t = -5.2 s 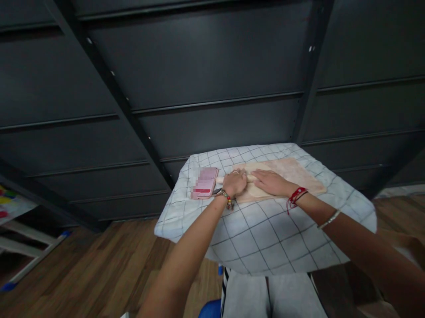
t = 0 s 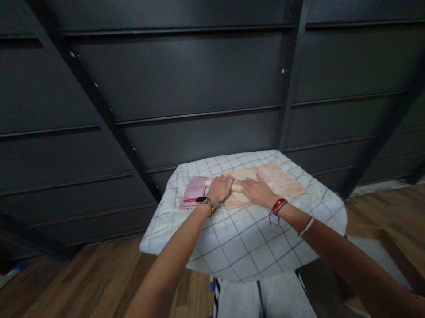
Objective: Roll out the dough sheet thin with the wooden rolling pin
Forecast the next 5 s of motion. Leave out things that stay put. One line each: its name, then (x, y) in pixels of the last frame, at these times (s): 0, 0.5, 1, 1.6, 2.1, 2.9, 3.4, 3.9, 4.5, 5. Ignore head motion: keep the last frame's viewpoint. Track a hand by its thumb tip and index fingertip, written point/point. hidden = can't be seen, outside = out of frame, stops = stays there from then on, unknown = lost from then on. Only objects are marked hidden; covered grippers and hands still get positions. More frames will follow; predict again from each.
wooden rolling pin: (234, 187) (236, 182) (233, 189) (233, 188) (234, 184) (239, 189) (246, 180) (249, 183) (246, 181) (244, 178)
left hand: (232, 181)/(233, 181) (234, 174)/(235, 176) (229, 187)/(231, 186) (233, 180)/(232, 182) (235, 175)/(236, 179) (237, 180)/(237, 180) (239, 173)/(239, 175) (242, 179)/(241, 183) (237, 173)/(236, 174) (235, 169)/(234, 170)
right hand: (241, 190)/(237, 183) (243, 178)/(239, 179) (239, 198)/(235, 187) (240, 193)/(235, 184) (241, 184)/(239, 182) (252, 193)/(241, 189) (255, 172)/(252, 172) (260, 182)/(257, 178) (253, 173)/(250, 168) (249, 168)/(247, 164)

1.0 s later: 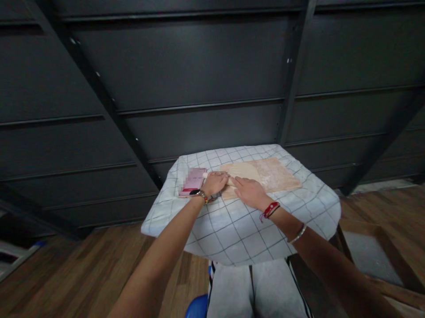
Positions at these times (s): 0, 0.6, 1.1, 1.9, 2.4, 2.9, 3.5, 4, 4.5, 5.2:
wooden rolling pin: (230, 181) (230, 181) (232, 176) (236, 181) (243, 173) (246, 177) (244, 174) (242, 172) (246, 177) (245, 174)
left hand: (226, 179)/(228, 179) (230, 173)/(230, 175) (233, 168)/(234, 172) (234, 173)/(234, 173) (237, 166)/(238, 169) (239, 172)/(238, 176) (235, 166)/(234, 167) (233, 162)/(232, 163) unknown
right hand: (235, 190)/(231, 180) (236, 185)/(232, 177) (238, 177)/(237, 175) (248, 186)/(237, 182) (253, 165)/(250, 166) (256, 175)/(254, 172) (251, 166)/(249, 162) (248, 162)/(246, 158) (253, 173)/(251, 172) (251, 165)/(249, 164)

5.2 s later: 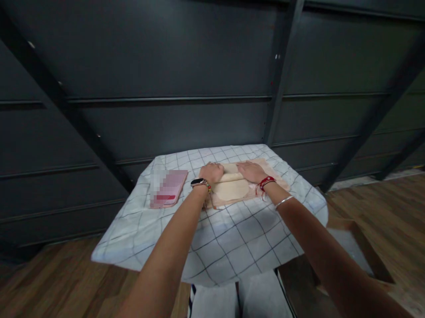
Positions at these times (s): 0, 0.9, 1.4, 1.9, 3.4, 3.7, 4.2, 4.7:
left hand: (220, 167)/(219, 170) (224, 170)/(224, 172) (226, 179)/(226, 181) (223, 165)/(223, 166) (229, 169)/(227, 171) (226, 163)/(226, 167) (230, 174)/(228, 178) (229, 180)/(229, 183)
right hand: (239, 167)/(235, 166) (240, 169)/(239, 171) (244, 183)/(247, 183) (238, 164)/(239, 166) (240, 167)/(239, 166) (240, 163)/(239, 165) (242, 174)/(243, 176) (242, 189)/(246, 184)

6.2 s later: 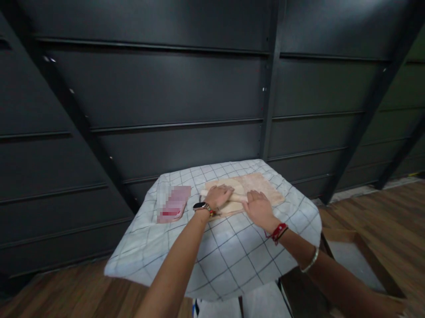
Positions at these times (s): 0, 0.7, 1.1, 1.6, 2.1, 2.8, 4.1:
wooden rolling pin: (232, 197) (232, 188) (233, 188) (234, 195) (233, 190) stops
left hand: (231, 192)/(233, 194) (226, 179)/(226, 180) (228, 179)/(227, 183) (232, 191)/(236, 192) (234, 180)/(233, 183) stops
right hand: (244, 200)/(248, 195) (238, 174)/(239, 178) (240, 179)/(239, 181) (246, 196)/(250, 195) (244, 183)/(246, 184) (243, 179)/(243, 181) (242, 180)/(242, 182)

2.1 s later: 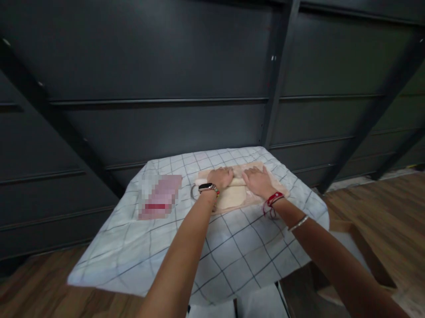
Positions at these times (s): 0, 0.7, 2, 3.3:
right hand: (243, 174)/(245, 175) (242, 169)/(241, 172) (241, 170)/(240, 173) (236, 168)/(235, 170)

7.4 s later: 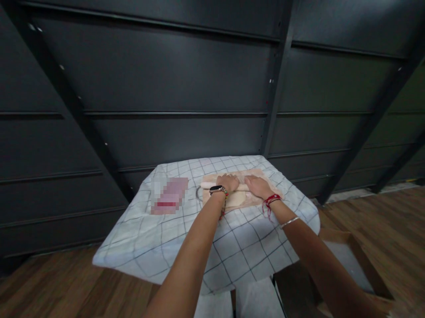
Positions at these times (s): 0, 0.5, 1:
right hand: (246, 180)/(246, 182) (246, 190)/(248, 192) (251, 193)/(249, 189)

